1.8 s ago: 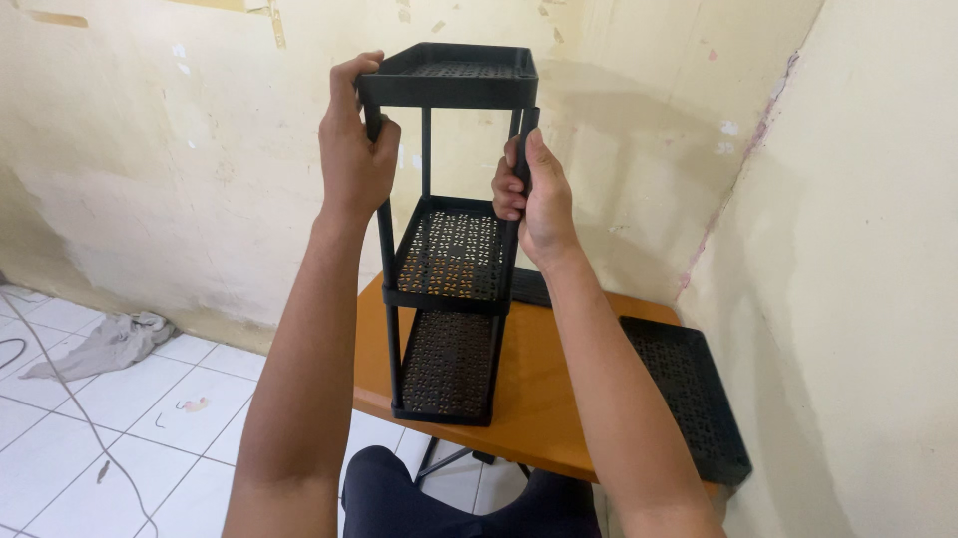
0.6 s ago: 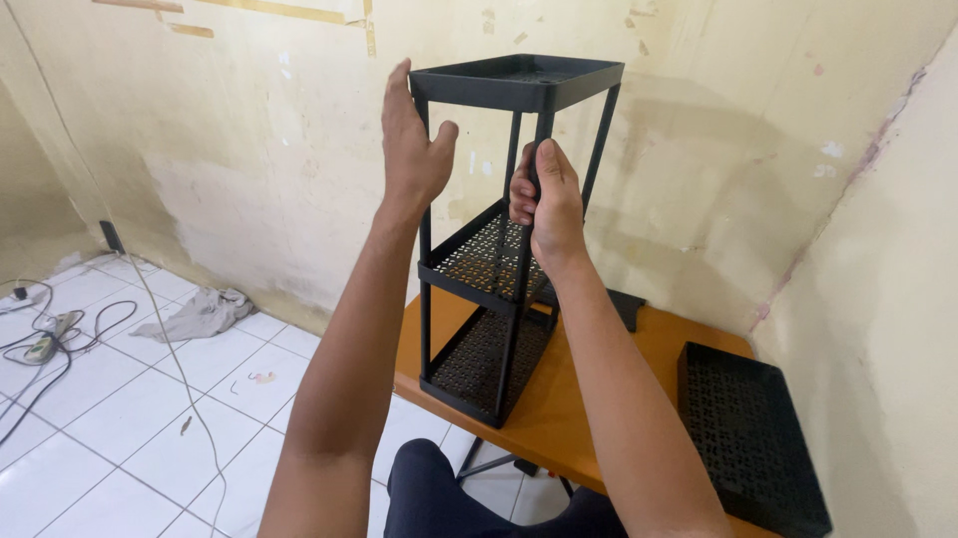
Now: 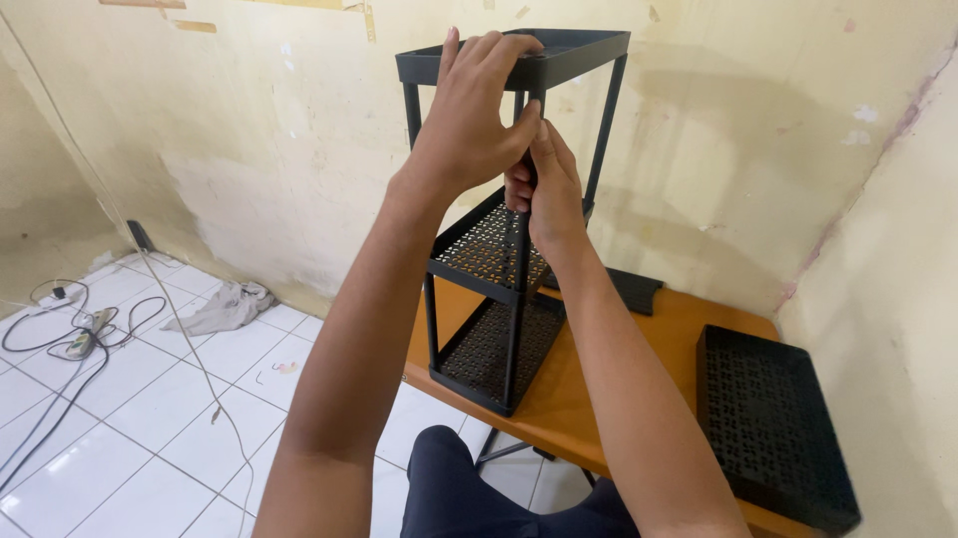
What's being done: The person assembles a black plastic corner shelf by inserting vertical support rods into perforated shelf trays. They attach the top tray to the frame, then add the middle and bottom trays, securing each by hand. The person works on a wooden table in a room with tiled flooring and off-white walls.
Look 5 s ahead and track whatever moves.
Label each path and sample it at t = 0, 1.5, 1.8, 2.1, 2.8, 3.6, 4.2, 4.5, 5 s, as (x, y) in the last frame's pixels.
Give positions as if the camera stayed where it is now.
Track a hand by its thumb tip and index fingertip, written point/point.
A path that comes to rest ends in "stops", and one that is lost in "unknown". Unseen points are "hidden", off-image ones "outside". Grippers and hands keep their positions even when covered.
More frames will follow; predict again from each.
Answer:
black three-tier plastic shelf rack: (498, 242) (511, 243) (512, 241) (513, 238) (516, 238) (515, 248) stops
left hand: (536, 103)/(537, 50) (554, 168)/(532, 63) (551, 158)/(531, 65) (559, 153)/(534, 66) (549, 160)/(534, 65) (514, 148)/(530, 74) (517, 71)/(546, 109) (539, 67)/(558, 108) (538, 72)/(556, 117)
right hand: (544, 118)/(522, 155) (566, 54)/(504, 111) (563, 56)/(503, 103) (564, 63)/(504, 98) (596, 137)/(610, 60) (566, 152)/(562, 81) (580, 59)/(523, 125) (569, 64)/(533, 116) (568, 71)/(540, 126)

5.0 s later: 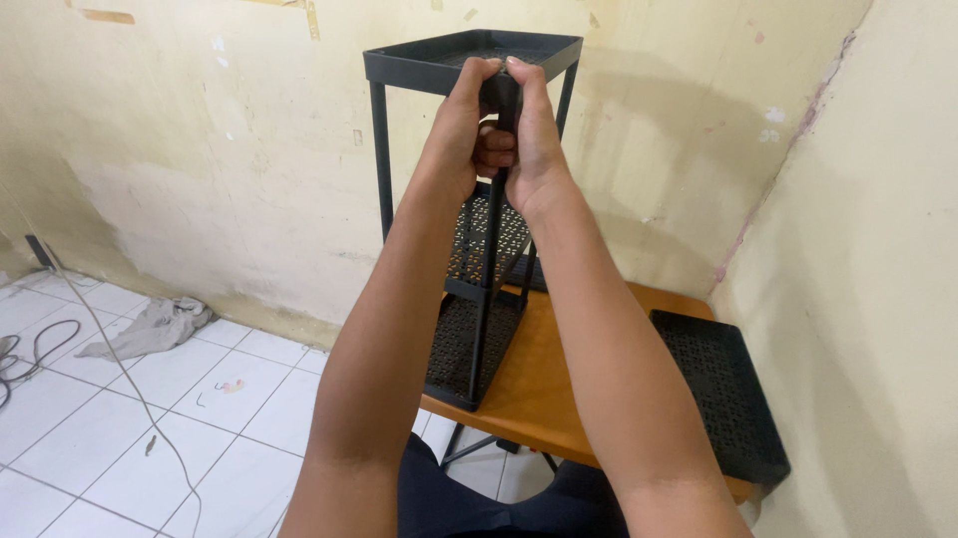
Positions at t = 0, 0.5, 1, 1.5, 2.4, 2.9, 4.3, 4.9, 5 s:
left hand: (487, 59)/(507, 106) (492, 50)/(505, 104) (346, 46)/(358, 92) (358, 22)/(384, 97) (407, 47)/(404, 112) (392, 47)/(405, 110) (426, 121)/(411, 48) (418, 103)/(416, 53) (413, 117)/(411, 47)
right hand: (517, 58)/(492, 114) (536, 48)/(498, 115) (546, 46)/(509, 115) (545, 34)/(507, 116) (564, 51)/(548, 113) (580, 53)/(550, 118) (542, 113)/(571, 43) (553, 115)/(552, 67) (560, 116)/(546, 67)

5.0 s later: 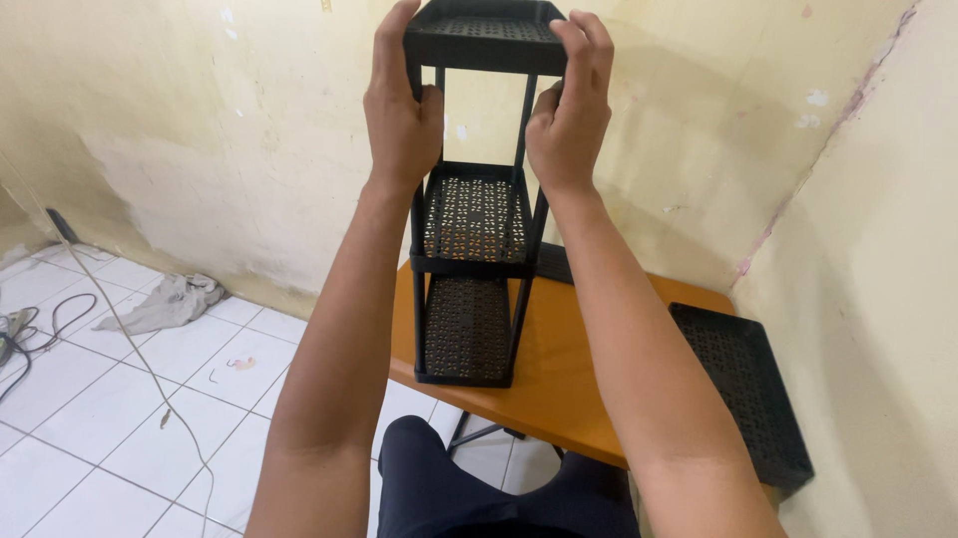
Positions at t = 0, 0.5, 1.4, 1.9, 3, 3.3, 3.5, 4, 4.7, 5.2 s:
black three-tier plastic shelf rack: (476, 215) (472, 226) (477, 228) (470, 228) (468, 219) (475, 213) (478, 218) (492, 221) (498, 221) (516, 224)
left hand: (418, 88)/(418, 13) (415, 95)/(423, 32) (410, 152)/(431, 184) (446, 165)/(460, 198) (573, 164)/(574, 191) (562, 174)/(569, 174) (562, 168)/(573, 174) (381, 137)/(366, 128) (406, 157)/(400, 188) (459, 184)/(444, 213)
right hand: (566, 88)/(554, 35) (563, 94)/(557, 44) (547, 141)/(579, 101) (564, 133)/(573, 113) (599, 139)/(620, 103) (621, 122)/(599, 113) (608, 114)/(596, 124) (613, 112)/(604, 120) (647, 106)/(635, 117) (664, 100)/(656, 118)

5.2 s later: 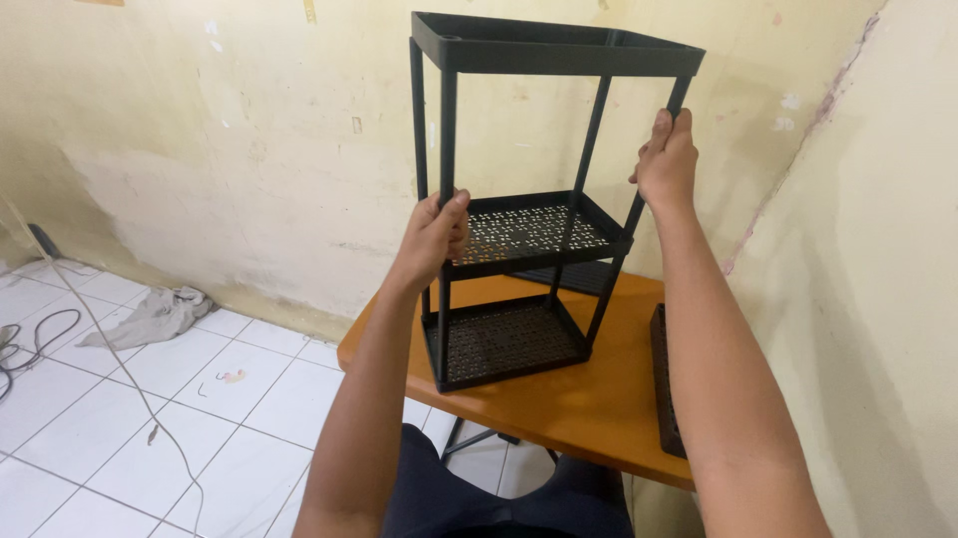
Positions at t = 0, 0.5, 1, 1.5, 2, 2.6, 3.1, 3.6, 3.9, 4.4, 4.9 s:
left hand: (465, 192)/(450, 220) (432, 155)/(453, 175) (440, 8)/(470, 70) (457, 14)/(451, 84) (460, 22)/(446, 83) (455, 25)/(457, 85) (457, 15)/(494, 85) (460, 21)/(490, 83) (458, 20)/(500, 77) (417, 106)/(450, 133) (470, 243)/(464, 254)
right hand: (661, 110)/(654, 127) (586, 143)/(582, 145) (505, 39)/(440, 98) (484, 16)/(464, 92) (485, 28)/(466, 94) (473, 35)/(459, 94) (483, 25)/(459, 96) (484, 31)/(459, 99) (467, 34)/(454, 96) (487, 47)/(443, 110) (501, 41)/(453, 86)

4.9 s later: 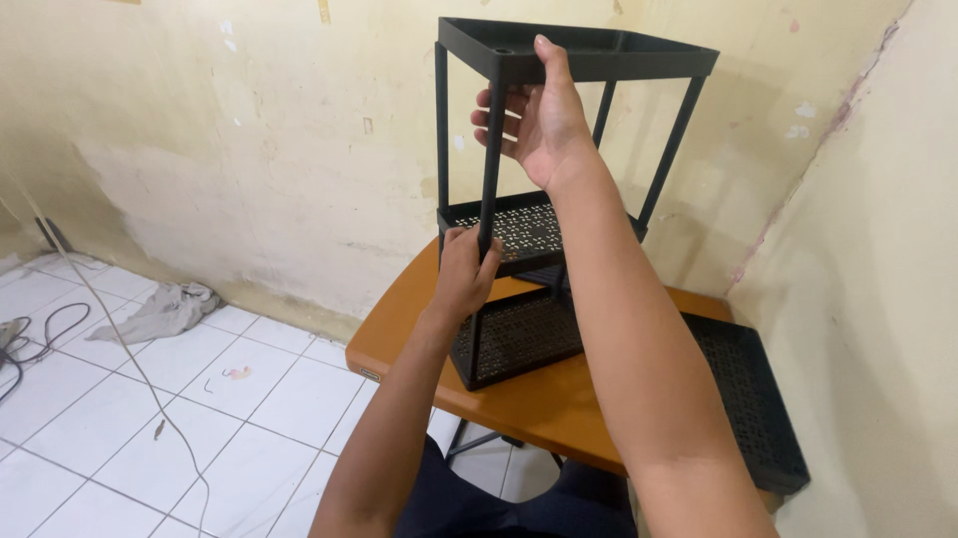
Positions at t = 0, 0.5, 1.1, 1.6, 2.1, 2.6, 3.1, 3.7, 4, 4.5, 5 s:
black three-tier plastic shelf rack: (536, 229) (538, 234) (536, 232) (541, 234) (534, 230) (535, 234) (534, 236) (539, 214) (534, 210) (513, 240) (530, 238)
left hand: (499, 243)/(492, 254) (510, 283)/(491, 252) (489, 280)/(485, 255) (474, 147)/(464, 103) (511, 101)/(504, 49) (494, 75)/(504, 46) (443, 148)/(420, 121) (447, 180)/(452, 192) (433, 189)/(437, 206) (447, 235)/(456, 251) (534, 268)/(529, 275)
right hand: (543, 44)/(492, 87) (507, 95)/(547, 80) (493, 100)/(502, 39) (530, 109)/(513, 49) (539, 111)/(524, 57) (517, 118)/(523, 58) (491, 183)/(536, 127) (481, 205)/(490, 191) (495, 213)/(499, 202) (544, 239)/(545, 242) (614, 214)/(615, 214)

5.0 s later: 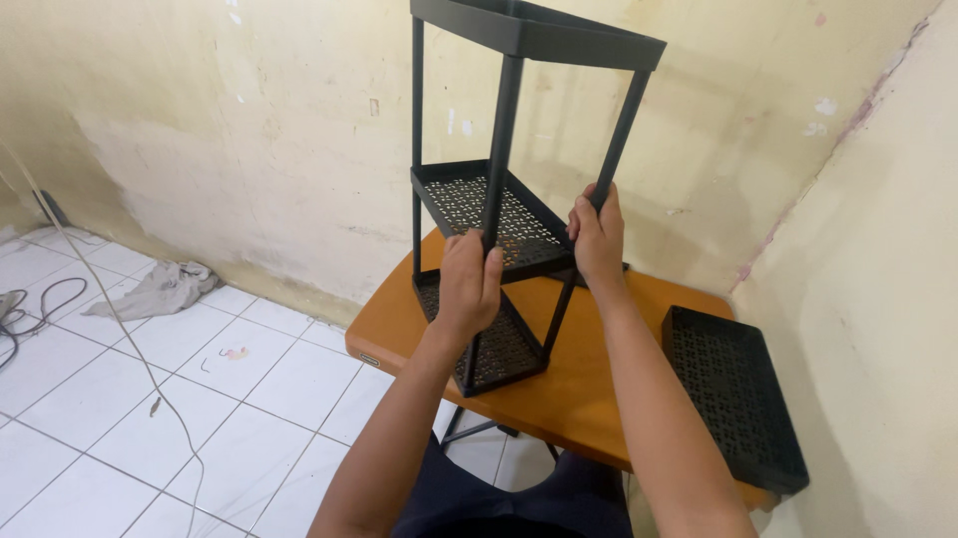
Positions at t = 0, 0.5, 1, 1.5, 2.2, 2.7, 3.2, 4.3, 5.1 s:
left hand: (498, 248)/(493, 255) (556, 255)/(541, 255) (556, 252)/(538, 257) (565, 251)/(552, 248) (566, 92)/(562, 6) (560, 61)/(566, 6) (558, 60)/(567, 19) (557, 73)/(572, 35) (574, 150)/(572, 30)
right hand: (581, 196)/(582, 195) (593, 187)/(598, 187) (593, 185)/(596, 184) (598, 181)/(602, 182) (613, 110)/(662, 25) (550, 83)/(587, 2) (545, 87)/(581, 12) (552, 82)/(579, 30) (611, 26)/(554, 81)

